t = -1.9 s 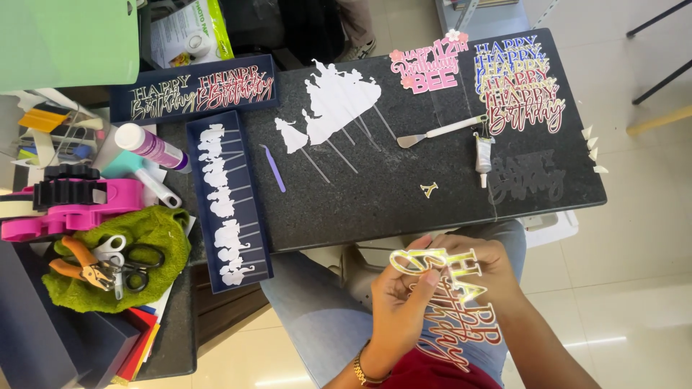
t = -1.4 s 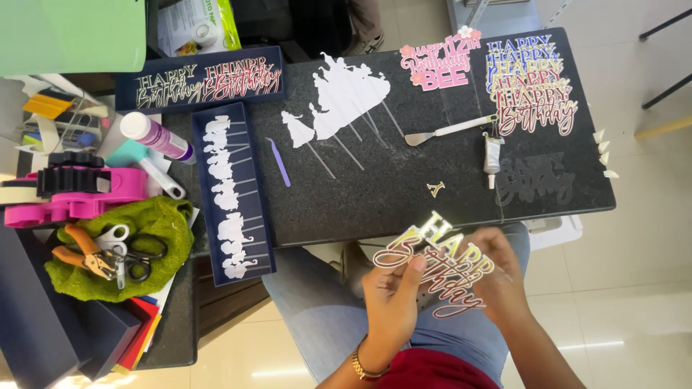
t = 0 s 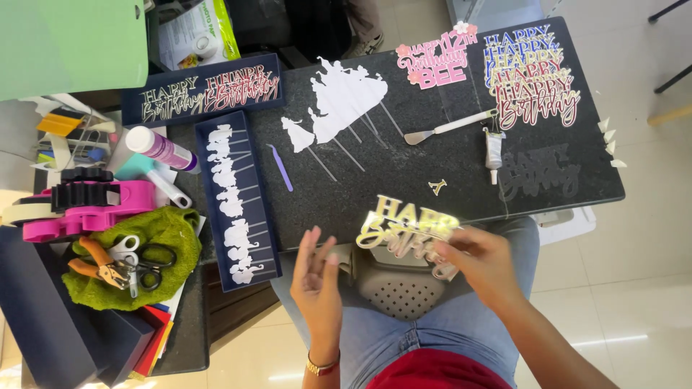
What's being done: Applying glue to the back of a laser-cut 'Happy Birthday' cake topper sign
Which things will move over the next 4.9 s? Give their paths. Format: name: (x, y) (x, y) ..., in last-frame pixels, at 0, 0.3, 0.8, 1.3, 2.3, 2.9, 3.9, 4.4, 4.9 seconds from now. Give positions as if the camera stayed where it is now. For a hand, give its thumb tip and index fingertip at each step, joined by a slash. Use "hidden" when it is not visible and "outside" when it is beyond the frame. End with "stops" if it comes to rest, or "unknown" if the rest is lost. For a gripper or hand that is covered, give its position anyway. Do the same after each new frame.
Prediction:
gold Happy Birthday cake topper: (411, 231) (374, 211) (362, 206) (365, 209) stops
small gold letter Y: (437, 187) (437, 187) (437, 187) (437, 187) (437, 187) (437, 187) (489, 228) (485, 253) (475, 263)
glue tube with binder clip: (493, 150) (493, 150) (493, 150) (493, 150) (537, 202) (629, 223) (531, 276) (521, 283) (514, 279)
small white glue cap: (494, 177) (494, 177) (494, 177) (500, 187) (513, 211) (442, 161) (424, 166) stops
left hand: (334, 257)/(306, 233) (360, 244)/(336, 216) (375, 244)/(357, 201) (389, 234)/(357, 195) (510, 218)/(512, 204) (439, 170)/(436, 147) (490, 236)/(479, 223) (486, 261)/(488, 248) (483, 265)/(487, 259)
right hand: (437, 247)/(442, 249) (383, 210)/(390, 201) (365, 248)/(368, 202) (474, 175)/(476, 157) (556, 192)/(518, 191) (648, 213)/(619, 209) (535, 261)/(500, 262) (532, 270)/(494, 267) (524, 266)/(485, 266)

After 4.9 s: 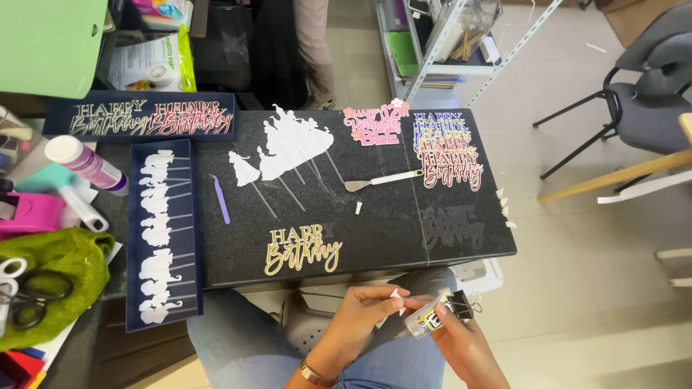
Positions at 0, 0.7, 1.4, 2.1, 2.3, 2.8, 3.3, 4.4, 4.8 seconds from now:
small gold letter Y: (398, 300) (400, 294) (447, 337) (450, 335) (450, 335) (452, 336) (446, 334) (442, 330) (441, 328)
glue tube with binder clip: (430, 316) (470, 301) (525, 345) (527, 343) (530, 346) (529, 341) (528, 350) (523, 355) (532, 356)
left hand: (404, 301)/(408, 296) (405, 294)/(412, 290) (454, 347)/(461, 328) (456, 346)/(461, 326) (457, 347)/(463, 329) (457, 347)/(462, 329) (452, 344)/(459, 325) (445, 336)/(453, 327) (444, 332)/(455, 324)
right hand: (438, 303)/(406, 304) (467, 305)/(462, 291) (522, 340)/(505, 327) (525, 336)/(568, 314) (529, 338)/(554, 316) (526, 331)/(568, 317) (526, 340)/(562, 335) (520, 345)/(535, 331) (534, 348)/(564, 337)

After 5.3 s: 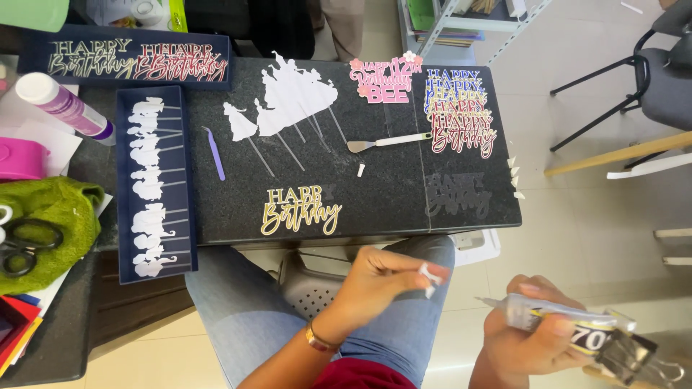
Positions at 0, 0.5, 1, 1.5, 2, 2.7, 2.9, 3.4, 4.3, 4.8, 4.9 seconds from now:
small gold letter Y: (429, 279) (336, 260) (334, 272) (363, 318) hidden hidden hidden (375, 309) (358, 232) (326, 191) (327, 191)
glue tube with binder clip: (559, 323) (425, 211) (402, 185) stops
left hand: (433, 281)/(439, 276) (332, 259)/(342, 262) (337, 273)/(346, 267) (375, 324)/(374, 324) (387, 338)/(391, 336) (378, 307)/(394, 292) (371, 293)/(390, 281) (355, 276)/(381, 267) (317, 280)/(315, 259) (303, 217)/(301, 221) (297, 204)/(302, 194)
right hand: (565, 316)/(595, 300) (411, 209)/(408, 217) (384, 226)/(375, 209) (363, 320)/(351, 320) (384, 326)/(375, 327) (384, 319)/(383, 322) (385, 320)/(380, 318) (379, 323)/(373, 320) (363, 247)/(358, 232) (328, 202)/(328, 195) (328, 201)/(328, 193)

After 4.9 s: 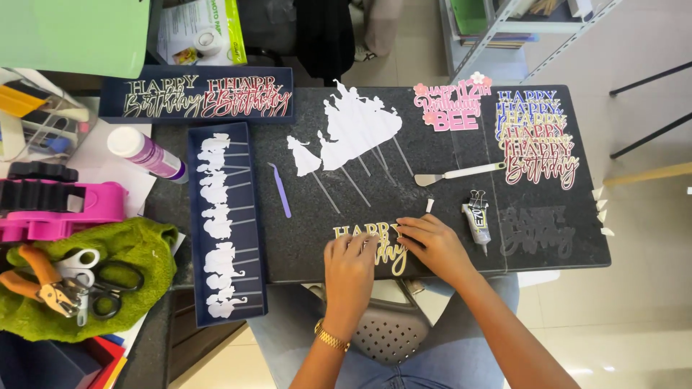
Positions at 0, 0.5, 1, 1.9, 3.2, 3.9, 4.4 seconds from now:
gold Happy Birthday cake topper: (370, 247) (369, 247) (369, 247) (368, 251) (374, 249) (386, 282) (431, 317)
small gold letter Y: (397, 229) (393, 228) (393, 227) (394, 231) (402, 229) (424, 272) (492, 314)
left hand: (372, 248)/(376, 238) (376, 233)/(385, 223) (374, 236)/(386, 225) (374, 238)/(390, 228) (394, 310)/(402, 317) (394, 286)/(400, 289) (445, 333)/(440, 369)
right hand: (399, 239)/(398, 231) (397, 234)/(395, 227) (395, 235)/(393, 228) (404, 237)/(401, 229) (396, 276)/(404, 246) (410, 327)/(426, 290) (494, 320)/(484, 315)

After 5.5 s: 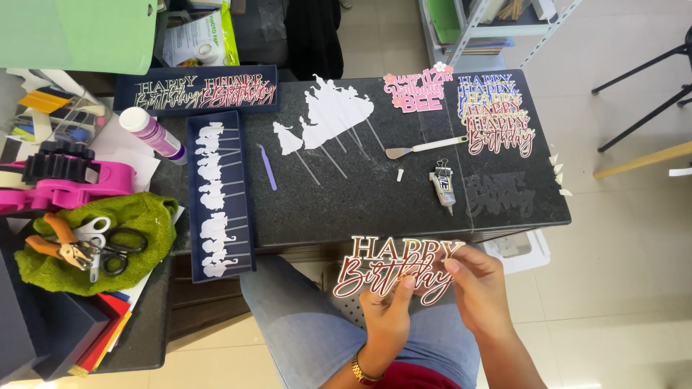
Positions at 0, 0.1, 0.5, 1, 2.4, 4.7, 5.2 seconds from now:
gold Happy Birthday cake topper: (399, 268) (398, 269) (399, 268) (443, 258) (498, 138) stops
small gold letter Y: (452, 251) (452, 252) (454, 249) (493, 258) hidden hidden hidden
left hand: (411, 279)/(417, 268) (410, 279)/(418, 273) (411, 280)/(415, 267) (348, 256)/(379, 242) (355, 196)/(354, 192) unknown
right hand: (445, 261)/(440, 252) (443, 257)/(437, 254) (440, 256)/(433, 250) (460, 260)/(463, 260) (515, 126)/(524, 132) (443, 344)/(467, 290) (469, 232)/(480, 251)

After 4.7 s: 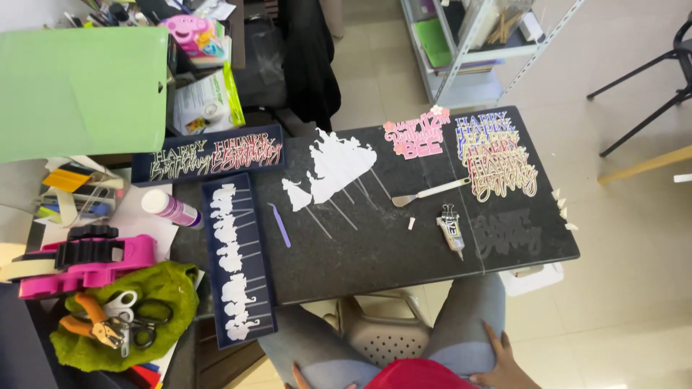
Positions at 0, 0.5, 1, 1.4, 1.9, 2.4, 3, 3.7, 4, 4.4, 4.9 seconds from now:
red Happy Birthday cake topper: (248, 150) (248, 150) (248, 150) (248, 150) (262, 147) (260, 150) (248, 154) (392, 280) (413, 265) (394, 259) (389, 256)
right hand: (466, 378)/(485, 319) (482, 269)/(494, 286) (438, 232)/(465, 232) (438, 246)/(438, 251) (406, 254)/(410, 258) (404, 254)/(412, 259) (405, 258)/(413, 263) (420, 272)/(421, 267) (437, 266)/(437, 262) (424, 264)/(426, 266) (417, 259)/(419, 263)

